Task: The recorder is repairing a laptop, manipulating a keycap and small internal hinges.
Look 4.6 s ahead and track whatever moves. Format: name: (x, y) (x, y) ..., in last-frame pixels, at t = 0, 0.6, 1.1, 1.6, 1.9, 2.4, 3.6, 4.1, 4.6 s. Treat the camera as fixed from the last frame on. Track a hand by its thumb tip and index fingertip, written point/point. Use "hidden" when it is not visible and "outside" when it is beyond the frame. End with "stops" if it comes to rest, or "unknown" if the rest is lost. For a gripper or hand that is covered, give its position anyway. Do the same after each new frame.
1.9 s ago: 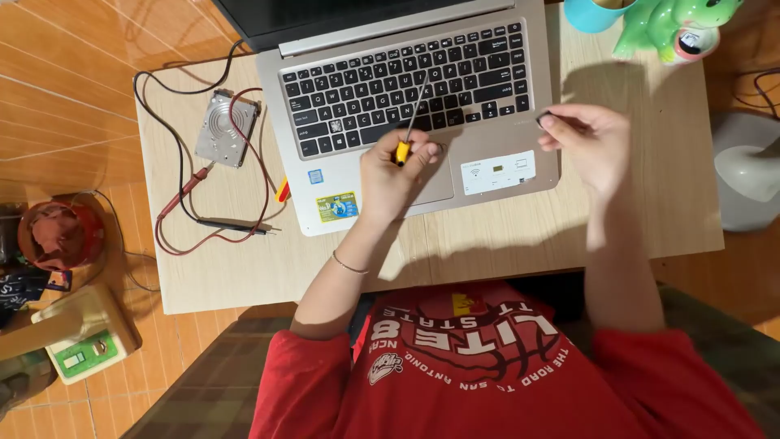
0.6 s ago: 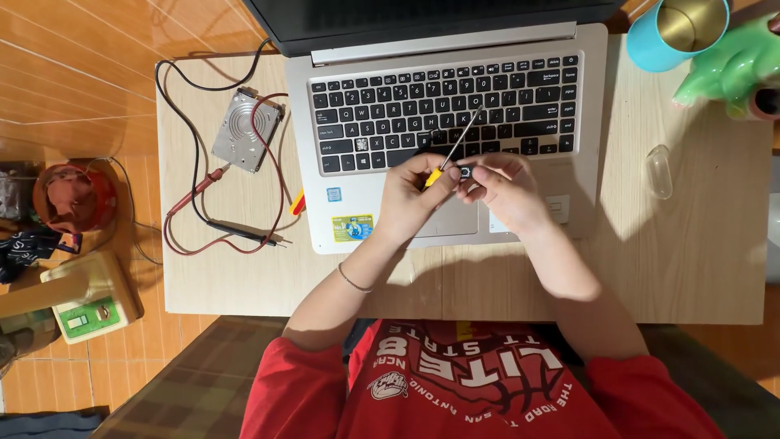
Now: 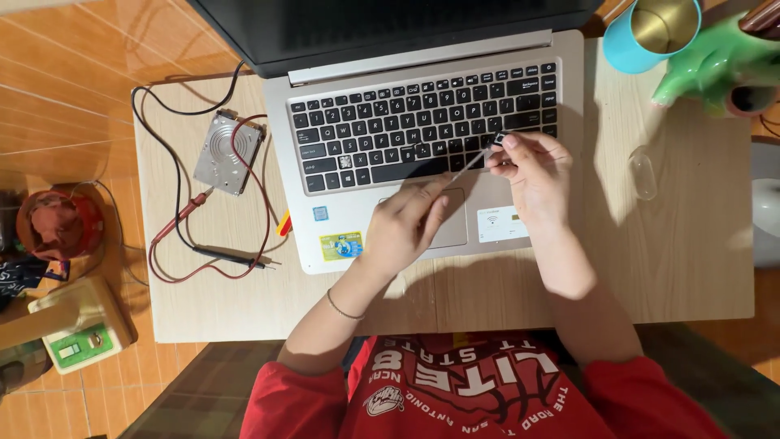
black keycap: (500, 139) (491, 145) (487, 148) (489, 146) (486, 148) (472, 152) (457, 177) (447, 180) (451, 185)
small white key hinge: (500, 139) (491, 145) (487, 148) (489, 146) (485, 149) (472, 152) (458, 177) hidden hidden
left hand: (444, 198)/(444, 180) (437, 196)/(453, 183) (444, 197)/(458, 181) (445, 191)/(460, 175) (440, 190)/(458, 176) (433, 184)/(453, 175) (447, 190)/(448, 160) (439, 186)/(449, 164) (446, 188)/(457, 165)
right hand: (511, 142)/(508, 138) (502, 149)/(501, 143) (500, 151)/(500, 150) (502, 147)/(500, 150) (496, 151)/(495, 148) (478, 163)/(477, 141) (468, 175)/(469, 173) (451, 181)/(453, 173) (459, 182)/(454, 183)

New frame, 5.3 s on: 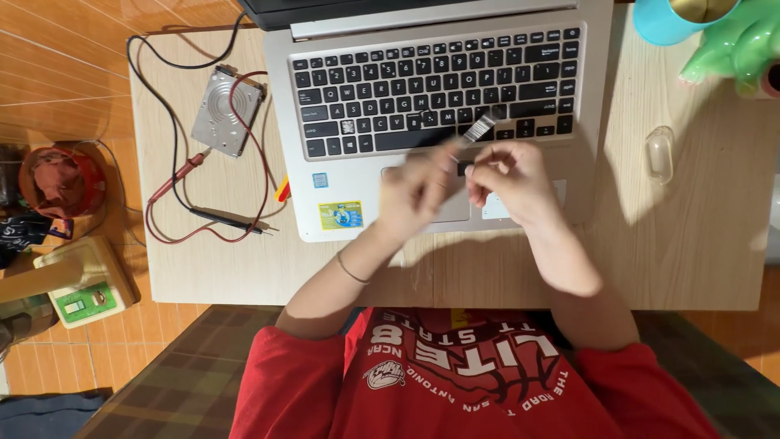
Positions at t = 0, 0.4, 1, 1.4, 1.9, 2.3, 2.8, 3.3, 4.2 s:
yellow-handled screwdriver: (458, 146) (414, 114) (438, 134) (447, 151) (231, 208) (251, 198) (276, 186) stops
small white key hinge: hidden (481, 124) (446, 137) (454, 148) (535, 102) (532, 97) (514, 104) (479, 135) (478, 136)
left hand: (444, 164)/(454, 143) (408, 125)/(412, 103) (437, 143)/(446, 119) (450, 156)/(464, 130) (276, 177)/(266, 175) (311, 156)/(313, 137) (438, 120)/(439, 109) (468, 138)/(465, 124) (477, 144)/(477, 132)
right hand: (471, 173)/(471, 168) (482, 128)/(485, 119) (457, 151)/(457, 134) (459, 153)/(456, 147) (543, 106)/(540, 104) (543, 100)/(539, 95) (527, 108)/(523, 101) (491, 139)/(488, 128) (489, 139)/(487, 127)

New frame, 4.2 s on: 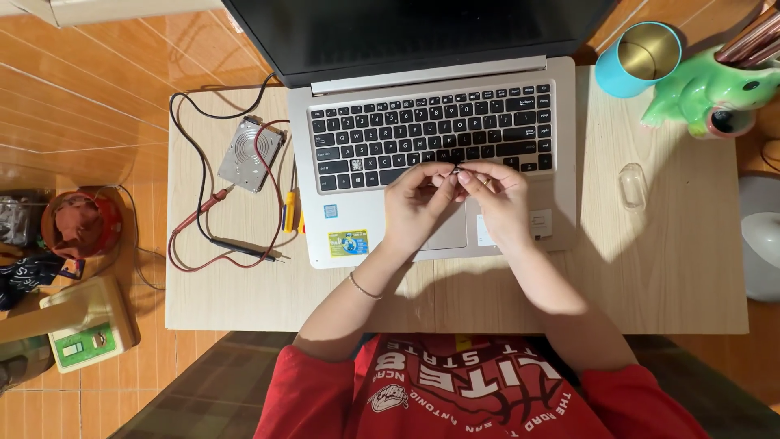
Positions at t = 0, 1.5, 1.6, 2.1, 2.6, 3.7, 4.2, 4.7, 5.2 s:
black keycap: (456, 171) (505, 216) (499, 207) (518, 198) (509, 184) (527, 205) (518, 214) (512, 209) (510, 198)
small white key hinge: (456, 173) (503, 219) (498, 210) (515, 201) (507, 191) (489, 218) (511, 217) (509, 211) (508, 199)
left hand: (454, 179)/(454, 169) (495, 232)/(506, 218) (494, 220)/(496, 198) (505, 214)/(499, 192) (498, 199)/(497, 174) (470, 220)/(476, 209) (490, 220)/(494, 214) (503, 224)/(500, 203) (492, 212)/(508, 185)
right hand: (466, 177)/(463, 166) (522, 228)/(518, 218) (511, 217)/(514, 205) (528, 206)/(525, 200) (511, 191)/(523, 184) (553, 204)/(530, 214) (531, 215)/(527, 216) (525, 209)/(530, 200) (536, 192)/(523, 189)

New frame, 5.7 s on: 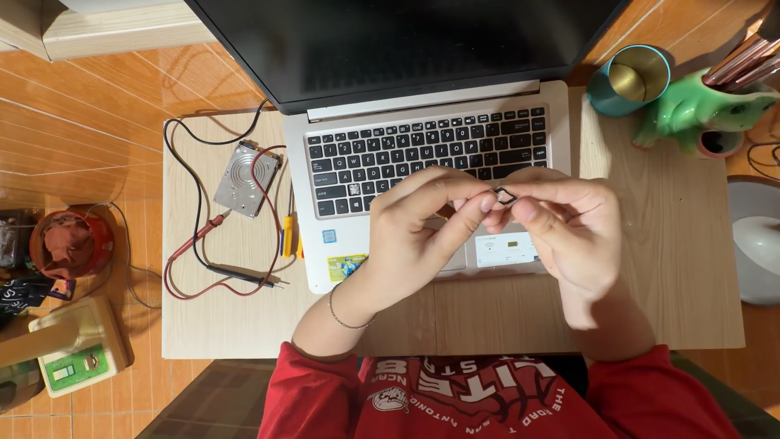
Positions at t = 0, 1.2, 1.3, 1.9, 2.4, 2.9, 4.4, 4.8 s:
black keycap: (505, 196) (499, 198) (498, 198) (499, 194) (499, 202) (505, 213) stops
small white key hinge: (503, 196) (499, 201) (498, 202) (499, 197) (500, 202) (505, 214) stops
left hand: (488, 206)/(491, 190) (484, 213)/(491, 205) (483, 212)/(491, 203) (480, 209)/(483, 202) (480, 212)/(483, 204) (480, 219)/(484, 222) (485, 223)/(457, 214) (485, 218)/(450, 217)
right hand: (523, 205)/(509, 190) (516, 203)/(501, 197) (515, 202)/(500, 198) (509, 197)/(509, 189) (517, 203)/(505, 194) (520, 217)/(516, 211) (519, 222)/(515, 221) (523, 222)/(519, 220)

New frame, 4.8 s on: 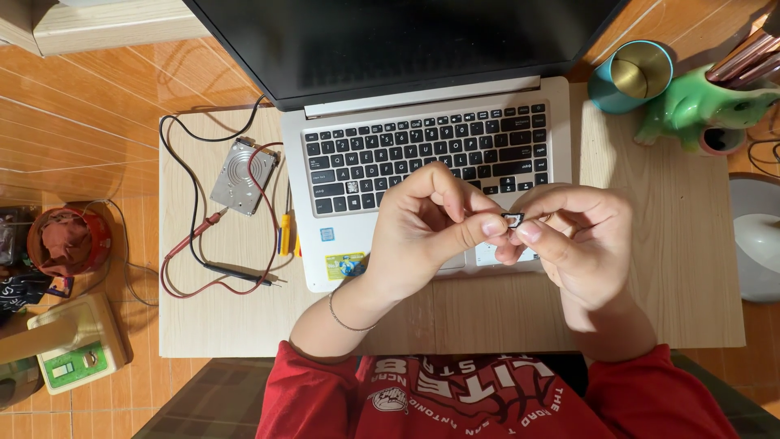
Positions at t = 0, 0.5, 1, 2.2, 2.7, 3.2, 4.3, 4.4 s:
left hand: (487, 221)/(452, 220) (492, 223)/(456, 236) (490, 224)/(465, 216) (497, 223)/(487, 220) (499, 233)/(493, 235) (496, 238)/(493, 235) (499, 244)/(491, 242) (501, 246)/(492, 242)

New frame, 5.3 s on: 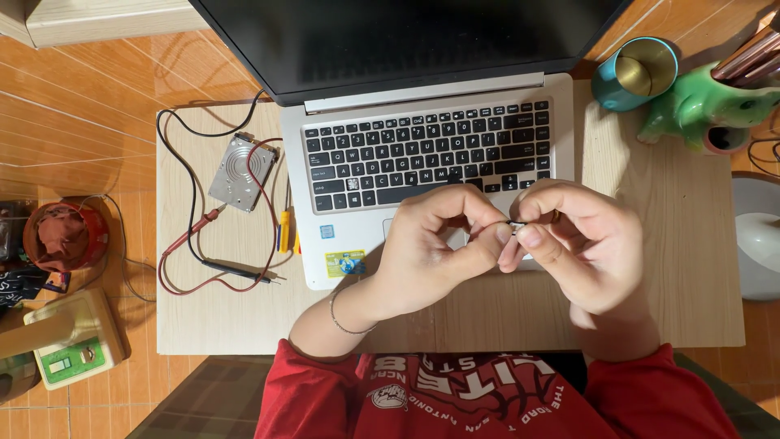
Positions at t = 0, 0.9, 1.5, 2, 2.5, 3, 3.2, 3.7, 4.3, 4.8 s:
black keycap: (516, 224) (522, 212) (527, 221) (517, 219) (530, 209) (526, 210) (519, 214) (511, 213) (525, 207) (516, 213)
small white key hinge: (516, 227) (522, 212) (527, 222) (517, 221) (530, 212) (526, 212) (518, 216) (521, 213) (525, 208) (516, 216)
left hand: (501, 233)/(497, 235) (488, 210)/(507, 210) (497, 227)/(511, 221) (494, 219)/(506, 226) (506, 221)/(517, 216) (508, 228)/(513, 212) (502, 228)/(495, 225) (499, 219)/(486, 216) (493, 224)/(507, 211) (500, 225)/(497, 223)
right hand: (524, 229)/(521, 226) (543, 213)/(535, 202) (537, 224)/(536, 221) (532, 228)/(527, 212) (538, 216)/(536, 200) (534, 217)/(536, 203) (525, 219)/(528, 207) (518, 212)/(527, 204) (536, 215)/(537, 215) (529, 219)/(530, 207)

